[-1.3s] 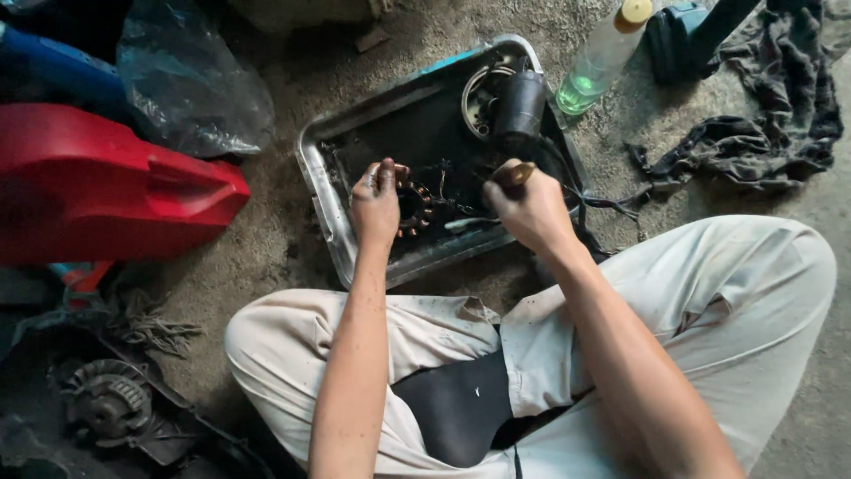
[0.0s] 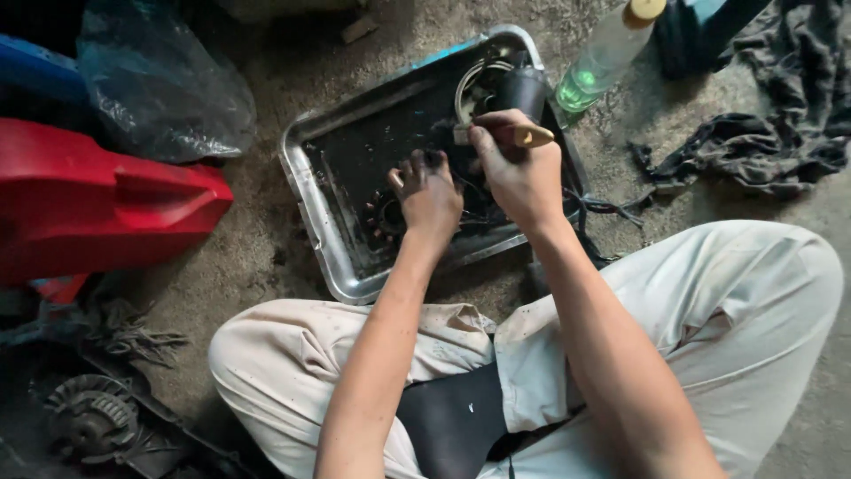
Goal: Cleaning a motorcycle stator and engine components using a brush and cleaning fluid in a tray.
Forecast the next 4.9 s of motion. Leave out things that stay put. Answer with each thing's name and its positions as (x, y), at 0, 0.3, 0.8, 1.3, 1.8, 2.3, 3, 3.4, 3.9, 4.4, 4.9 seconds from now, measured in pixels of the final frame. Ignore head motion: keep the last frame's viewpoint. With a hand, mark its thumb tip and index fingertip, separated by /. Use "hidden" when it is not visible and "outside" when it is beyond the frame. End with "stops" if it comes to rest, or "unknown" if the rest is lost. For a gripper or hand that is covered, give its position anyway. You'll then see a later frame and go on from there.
red paintbrush with wooden handle: (499, 136) (515, 154) (513, 171) (461, 159) (503, 139) (491, 180) (492, 183) (484, 180) (518, 180) (508, 161) (478, 159)
motorcycle stator with copper coils: (396, 217) (408, 203) (408, 207) (406, 209) (407, 213) (406, 209) (405, 203) (405, 202) (405, 210) (409, 209) (402, 201)
small flat metal strip: hidden (422, 159) (429, 169) (440, 167) (425, 107) hidden hidden hidden hidden hidden hidden
left hand: (458, 179)/(440, 152) (446, 200)/(424, 178) (439, 208)/(421, 164) (439, 210)/(434, 179) (421, 199)/(417, 173) (420, 200)/(423, 183) (409, 196)/(418, 184) (406, 198)/(414, 186) (403, 192)/(406, 186) (441, 227)/(418, 185) (419, 202)/(401, 201)
right hand: (475, 130)/(476, 122) (497, 153)/(497, 145) (490, 170)/(489, 163) (445, 166)/(449, 170) (477, 128)/(481, 114) (467, 180)/(470, 174) (466, 182)/(471, 180) (461, 184)/(470, 181) (494, 178)/(493, 174) (536, 160)/(518, 147) (496, 158)/(488, 140)

